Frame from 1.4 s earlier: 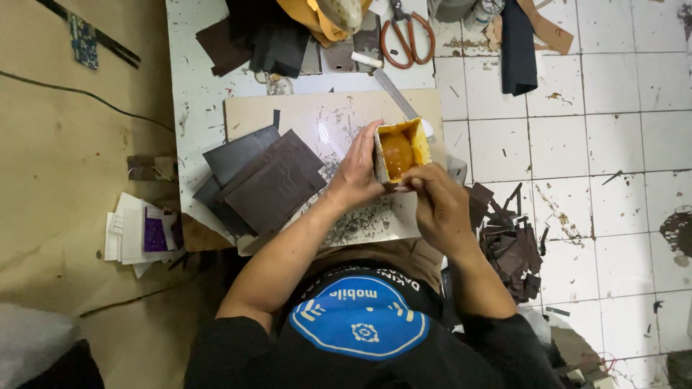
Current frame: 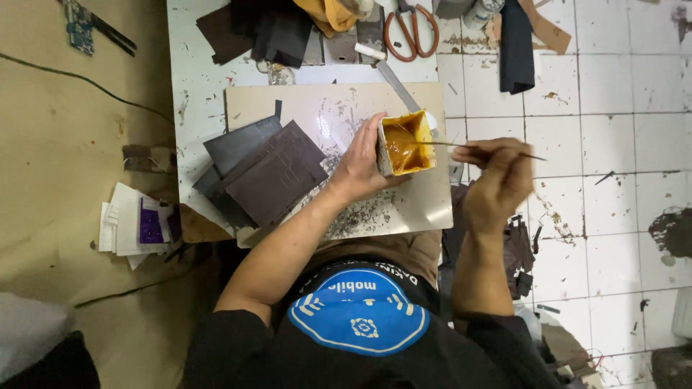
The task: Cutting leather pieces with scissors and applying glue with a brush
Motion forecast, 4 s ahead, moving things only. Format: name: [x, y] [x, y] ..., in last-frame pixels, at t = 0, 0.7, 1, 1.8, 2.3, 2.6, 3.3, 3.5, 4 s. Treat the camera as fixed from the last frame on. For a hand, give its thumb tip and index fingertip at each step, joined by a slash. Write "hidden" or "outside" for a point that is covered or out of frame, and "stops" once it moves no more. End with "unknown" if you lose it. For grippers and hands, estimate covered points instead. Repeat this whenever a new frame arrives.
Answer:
thin glue brush: [476, 149] [447, 145] [436, 156] [463, 134] [494, 158] [497, 159] [475, 124] [484, 147] [446, 100]
left hand: [407, 182]/[385, 114] [404, 181]/[385, 115] [405, 182]/[385, 116] [405, 184]/[380, 106] [406, 183]/[380, 104] [407, 183]/[379, 105] [408, 182]/[381, 106] [406, 183]/[380, 107] [408, 186]/[374, 105]
right hand: [514, 149]/[485, 150] [468, 139]/[443, 148] [434, 147]/[416, 158] [481, 130]/[457, 137] [522, 152]/[490, 156] [505, 155]/[478, 159] [504, 123]/[476, 124] [504, 137]/[472, 143] [434, 101]/[432, 92]

